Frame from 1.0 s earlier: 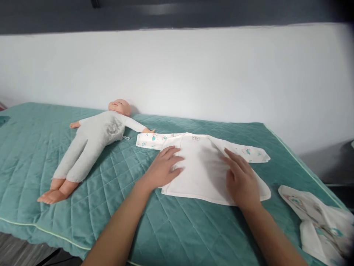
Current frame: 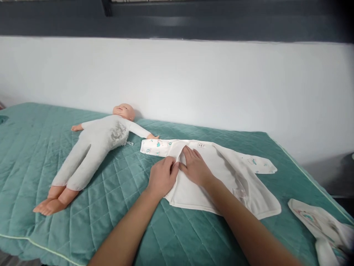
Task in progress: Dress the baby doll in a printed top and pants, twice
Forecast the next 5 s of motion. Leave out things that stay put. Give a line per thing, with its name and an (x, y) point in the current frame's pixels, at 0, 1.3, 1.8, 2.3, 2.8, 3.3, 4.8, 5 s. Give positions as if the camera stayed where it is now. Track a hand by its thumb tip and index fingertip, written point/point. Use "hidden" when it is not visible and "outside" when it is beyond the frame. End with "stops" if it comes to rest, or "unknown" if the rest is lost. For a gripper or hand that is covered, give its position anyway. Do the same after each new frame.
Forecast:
printed white baby top: (210, 176) (210, 172) (209, 173) (210, 173) (211, 173) (211, 173) (204, 174) (203, 174)
left hand: (176, 164)/(175, 166) (168, 156)/(166, 159) (179, 167)/(178, 169) (180, 168)/(179, 170) (180, 166)/(178, 170) (177, 162)/(175, 167) (170, 158)/(167, 164) (170, 158)/(167, 164)
right hand: (179, 161)/(181, 147) (176, 167)/(176, 153) unknown

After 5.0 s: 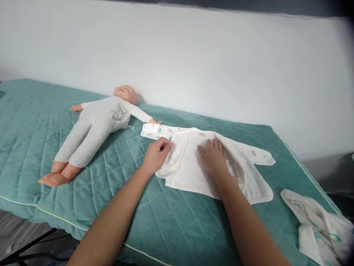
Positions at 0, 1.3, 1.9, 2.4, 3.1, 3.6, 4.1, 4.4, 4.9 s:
baby doll with white cloth body: (103, 116) (103, 116) (103, 116) (104, 113) (162, 103) (220, 143) (216, 149) (216, 148) (224, 152)
printed white baby top: (202, 163) (202, 159) (212, 160) (212, 160) (212, 160) (212, 160) (186, 168) (184, 167) (189, 162)
left hand: (172, 143)/(168, 149) (166, 143)/(164, 149) (67, 127)/(68, 120) (84, 114)/(97, 123) (138, 109)/(147, 111) (220, 159)/(215, 151) (189, 143)/(186, 141) (185, 144)/(182, 140) (172, 132)/(172, 132)
right hand: (201, 146)/(209, 140) (195, 146)/(200, 137) (138, 113)/(143, 101) unknown

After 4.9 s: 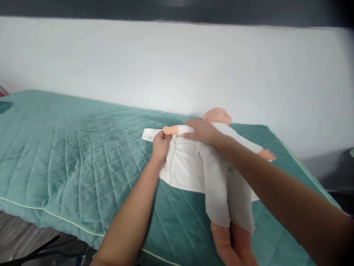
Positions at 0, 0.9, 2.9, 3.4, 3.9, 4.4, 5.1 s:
baby doll with white cloth body: (222, 151) (229, 153) (223, 154) (212, 151) stops
printed white baby top: (189, 164) (190, 166) (184, 167) (223, 177) (226, 179) (226, 178) (221, 177)
left hand: (171, 134)/(171, 134) (176, 139)/(178, 141) (187, 142)/(185, 145) (206, 125)/(204, 129) (206, 157)/(208, 148) (207, 164)/(206, 163) (215, 135)/(214, 131)
right hand: (182, 134)/(184, 128) (184, 140)/(189, 137) (249, 143)/(246, 140) (234, 151)/(228, 140) (227, 153)/(222, 140) (230, 156)/(224, 143) (229, 156)/(223, 143)

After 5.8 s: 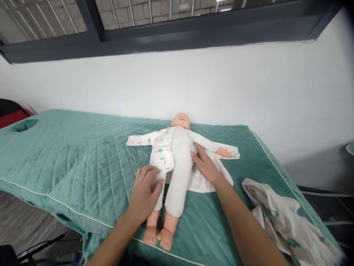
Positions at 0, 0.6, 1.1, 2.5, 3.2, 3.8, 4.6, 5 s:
baby doll with white cloth body: (177, 148) (179, 151) (174, 147) (170, 146) (173, 151) stops
printed white baby top: (165, 149) (199, 168) (199, 169) (210, 160) (192, 159) (184, 152) (167, 147) (169, 149)
left hand: (159, 179)/(161, 174) (185, 141)/(190, 140) (211, 148)/(214, 144) (199, 147)/(200, 142) (199, 143)/(195, 142) (175, 127)/(181, 123) (148, 180)/(152, 175) (150, 178)/(152, 176)
right hand: (191, 151)/(192, 142) (213, 144)/(210, 145) (243, 147)/(242, 144) (229, 139)/(222, 144) (191, 160)/(189, 157) (188, 170)/(186, 148) (175, 172)/(167, 162) (188, 180)/(193, 162)

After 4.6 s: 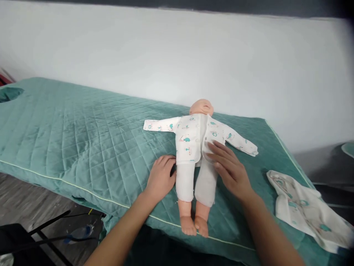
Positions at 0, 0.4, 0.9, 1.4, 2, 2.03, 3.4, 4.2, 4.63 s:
printed white baby top: (196, 137) (199, 139) (202, 140) (203, 141) (204, 142) stops
left hand: (175, 169)/(179, 164) (176, 168)/(178, 166) (176, 160)/(179, 158) (174, 158)/(175, 159) (178, 161)/(181, 159) (179, 162)/(181, 160) (206, 155)/(202, 158) (220, 128)/(212, 118) (210, 126)/(216, 121)
right hand: (215, 164)/(206, 154) (223, 173)/(228, 155) (222, 164)/(222, 156) (227, 167)/(226, 162) (237, 174)/(235, 164) (238, 175)/(235, 166) (236, 178)/(230, 171) (222, 174)/(219, 161) (226, 176)/(221, 165)

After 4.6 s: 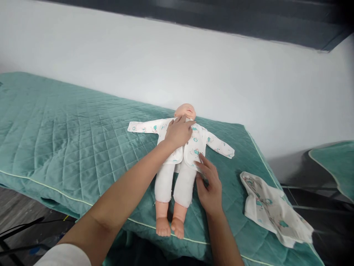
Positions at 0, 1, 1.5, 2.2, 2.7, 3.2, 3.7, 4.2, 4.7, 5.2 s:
baby doll with white cloth body: (181, 144) (182, 138) (182, 129) stops
printed white baby top: (183, 144) (181, 137) (182, 130) (181, 130) (182, 130) (182, 131) (182, 133) (180, 124) (181, 126) (182, 127)
left hand: (189, 128)/(195, 123) (168, 124)/(171, 126) (170, 117)/(170, 119) (147, 111)/(150, 112) (137, 111)/(139, 109) (136, 111)/(137, 109) (142, 113)/(137, 105) (173, 138)/(173, 126) (166, 142)/(169, 138) (158, 147)/(166, 136)
right hand: (199, 174)/(194, 163) (200, 132)/(199, 133) (199, 127)/(197, 126) (211, 127)/(212, 124) (224, 132)/(225, 127) (226, 136)/(231, 132) (232, 137)/(240, 131) (192, 132)/(195, 122) (188, 148)/(191, 140) (189, 148)/(194, 145)

